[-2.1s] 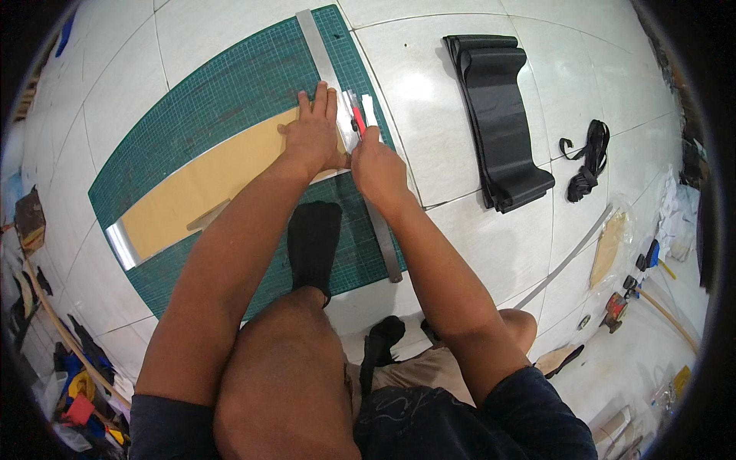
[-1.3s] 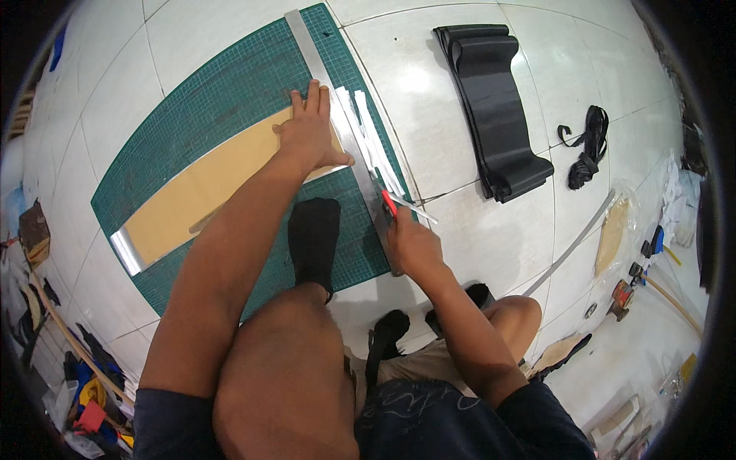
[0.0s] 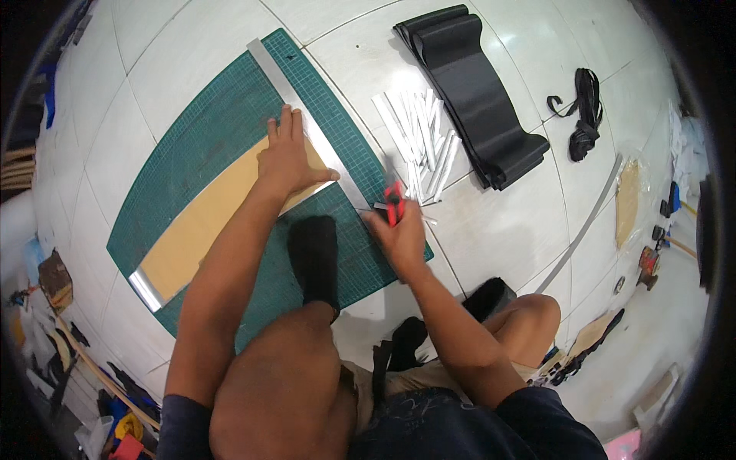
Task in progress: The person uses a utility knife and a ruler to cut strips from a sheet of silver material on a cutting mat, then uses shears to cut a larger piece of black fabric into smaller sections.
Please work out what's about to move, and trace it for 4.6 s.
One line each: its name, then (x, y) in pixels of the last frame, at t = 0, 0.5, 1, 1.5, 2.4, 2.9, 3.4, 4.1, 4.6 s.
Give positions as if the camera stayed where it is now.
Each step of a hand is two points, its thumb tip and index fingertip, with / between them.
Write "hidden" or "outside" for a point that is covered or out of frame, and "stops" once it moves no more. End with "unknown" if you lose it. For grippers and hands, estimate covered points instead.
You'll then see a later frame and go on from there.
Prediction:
red utility knife: (393, 201) (414, 195) (409, 202) (401, 200) (411, 205) (411, 205) (411, 205) (407, 206) (405, 208)
steel ruler: (328, 155) (378, 133) (379, 138) stops
tan cardboard template: (216, 213) (248, 209) (234, 216) (220, 217) (111, 148) (86, 165) (203, 240) (218, 238) (225, 200)
long silver sheets with black backing: (216, 215) (251, 213) (236, 219) (222, 220) (114, 136) (82, 123) (206, 239) (225, 235) (234, 196)
metal bulldog clip: (219, 251) (219, 251) (219, 251) (219, 251) (280, 163) (105, 104) (185, 220) (187, 226) (177, 233)
left hand: (335, 170)/(298, 105) (297, 149)/(326, 115) (303, 156)/(322, 145) (285, 153)/(292, 153) unknown
right hand: (381, 206)/(399, 202) (402, 207)/(417, 205) (404, 214)/(419, 209) (395, 215)/(412, 199) (269, 216)/(300, 170) (282, 156)/(294, 133) (265, 189)/(266, 173) (310, 147)/(308, 119) (398, 190)/(423, 181)

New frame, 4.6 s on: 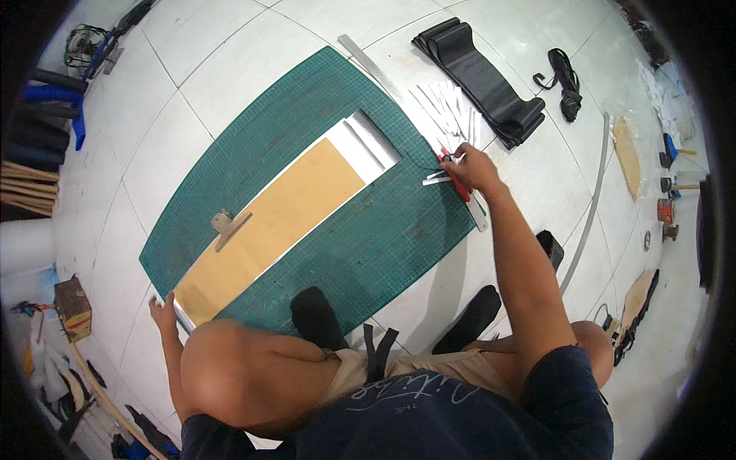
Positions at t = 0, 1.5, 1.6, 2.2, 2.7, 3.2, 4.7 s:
red utility knife: (453, 172) (482, 167) stops
steel ruler: (421, 122) (426, 116) (428, 115) (359, 157) (364, 168) stops
tan cardboard template: (267, 228) (258, 247) (261, 244) (264, 239) stops
long silver sheets with black backing: (276, 223) (269, 238) (272, 236) stops
left hand: (169, 292)/(154, 294) (357, 179)/(343, 155) (355, 183)/(342, 158) (347, 183)/(335, 156) (354, 180)/(329, 145) (363, 178)/(330, 137) (363, 182)/(329, 136)
right hand: (442, 166)/(459, 160) (473, 172)/(481, 169) (476, 171)/(480, 165) (403, 222)/(417, 213) (399, 223)/(412, 216) (399, 224)/(413, 214) (413, 217)/(422, 203)

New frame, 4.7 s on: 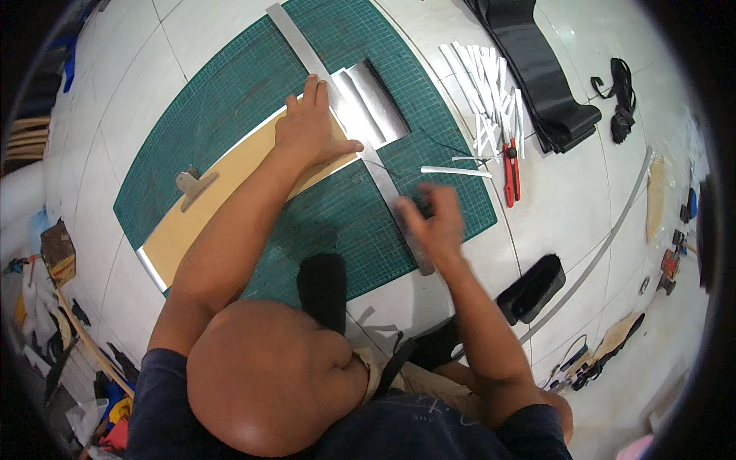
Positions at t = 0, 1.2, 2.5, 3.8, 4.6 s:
red utility knife: (511, 170) (348, 98) (376, 142) (356, 115) (363, 96)
steel ruler: (358, 136) (349, 122) stops
right hand: (407, 204)/(421, 188) (359, 130)/(369, 121) (384, 177)/(396, 170) (362, 145)/(376, 137) (355, 116)/(358, 117)

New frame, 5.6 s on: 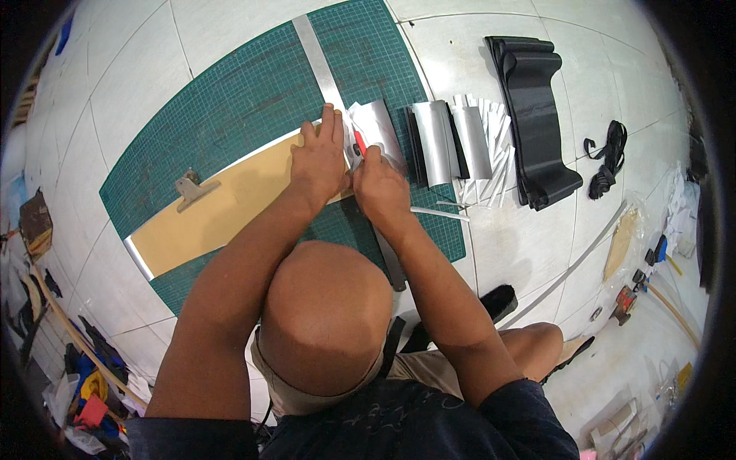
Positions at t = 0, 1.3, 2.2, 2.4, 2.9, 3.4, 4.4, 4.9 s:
red utility knife: (359, 141) (361, 147) (398, 233) (416, 162) (389, 125) (489, 124) (516, 251) (539, 241)
bunch of thin silver strips: (495, 155) (495, 155) (495, 155) (495, 155) (495, 155) (499, 126) (516, 230) (563, 228)
bunch of curled silver offcuts: (443, 143) (443, 143) (443, 143) (443, 143) (443, 143) (456, 130) (511, 235) (547, 233)
bunch of long silver offcuts: (379, 132) (379, 132) (379, 132) (379, 132) (376, 193) (446, 195) (429, 233) (429, 233)
left hand: (346, 177)/(335, 114) (348, 178)/(335, 113) (359, 182)/(337, 113) (355, 181)/(332, 111) (355, 179)/(337, 108) (355, 178)/(335, 107) (345, 173)/(327, 102) (337, 169)/(317, 102)
right hand: (358, 168)/(371, 161) (362, 168)/(372, 165) (402, 251)/(413, 246) (404, 181)/(421, 175) (380, 149)/(398, 137) (449, 131)/(488, 131) (523, 254)/(526, 248) (518, 245)/(537, 242)

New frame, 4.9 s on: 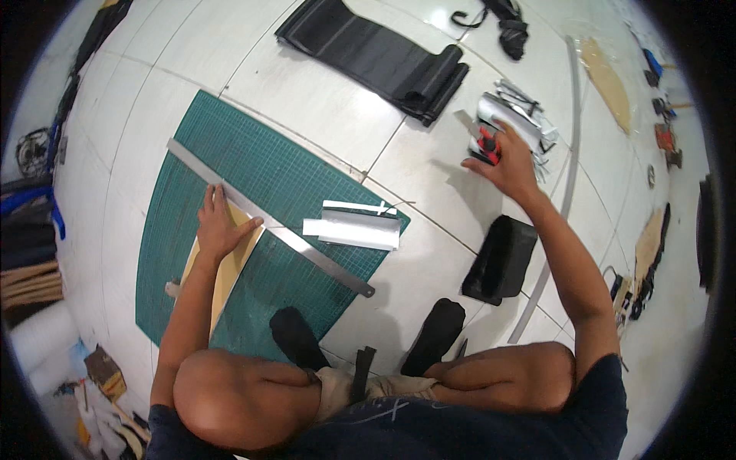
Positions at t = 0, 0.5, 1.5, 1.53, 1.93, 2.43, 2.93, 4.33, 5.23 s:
red utility knife: (489, 145) (385, 240) (416, 226) (431, 201) (351, 184) (355, 224) (394, 211) stops
steel ruler: (265, 220) (265, 220) (265, 220) (265, 220) (265, 220) (268, 184) (299, 149) (286, 194) (286, 194)
tan cardboard template: (225, 276) (225, 276) (225, 276) (225, 276) (214, 281) (226, 263) (226, 269) (254, 313) (245, 314)
long silver sheets with black backing: (227, 278) (227, 278) (227, 278) (227, 278) (215, 284) (225, 267) (224, 276) (238, 331) (230, 334)
metal bulldog clip: (174, 290) (174, 290) (174, 290) (174, 290) (174, 290) (174, 290) (174, 290) (203, 323) (298, 301)
bunch of long silver offcuts: (357, 227) (349, 224) (496, 108) stops
short black offcut strip: hidden hidden (396, 187) (423, 163) (464, 164) stops
left hand: (258, 223)/(216, 187) (204, 348)/(183, 338) (241, 372)/(231, 363) (238, 374)/(229, 366) (200, 361)/(190, 361) (193, 351)/(190, 353) (189, 355)/(192, 352) (270, 399)/(266, 394) (262, 406)/(257, 400)
right hand: (468, 169)/(489, 148) (394, 223)/(392, 216) (431, 209)/(430, 200) (438, 200)/(437, 188) (363, 187)/(363, 160) (353, 233)/(371, 218) (392, 208)/(416, 199) (209, 330)/(202, 319) (235, 241)/(230, 214)

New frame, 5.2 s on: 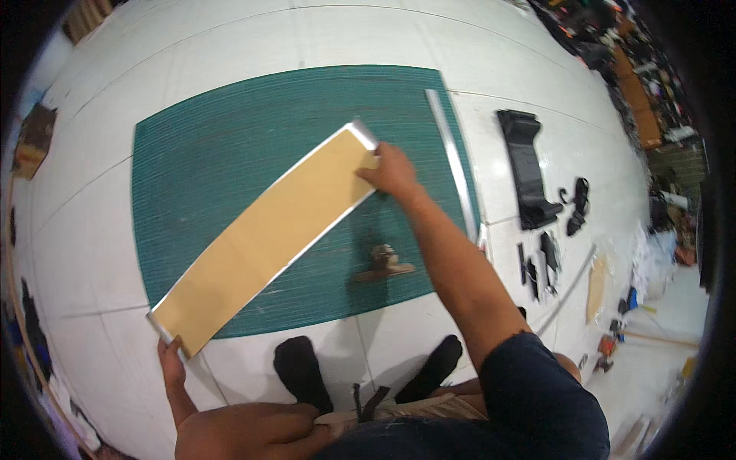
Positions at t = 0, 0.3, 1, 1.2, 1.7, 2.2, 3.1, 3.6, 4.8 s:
tan cardboard template: (267, 233) (267, 236) (397, 111) (414, 121) (410, 121) (397, 128) (387, 132) (181, 216) (121, 328)
long silver sheets with black backing: (269, 236) (272, 241) (243, 256) (220, 283) (273, 250) (274, 241) (157, 397) (142, 421) hidden
left hand: (181, 337)/(176, 326) (177, 335)/(176, 326) (140, 344)/(144, 337) (114, 326)/(117, 315) (287, 249)/(270, 242) (218, 273)/(215, 273) (187, 418)/(190, 415) (126, 322)/(165, 288) (288, 390)/(283, 377)
right hand: (363, 173)/(380, 153) (367, 161)/(378, 148) (513, 144)/(507, 141) (524, 126)/(517, 120) (519, 139)/(510, 129) (503, 153)/(502, 131) (461, 112)/(447, 112) (189, 341)/(189, 317) (548, 230)/(544, 239)

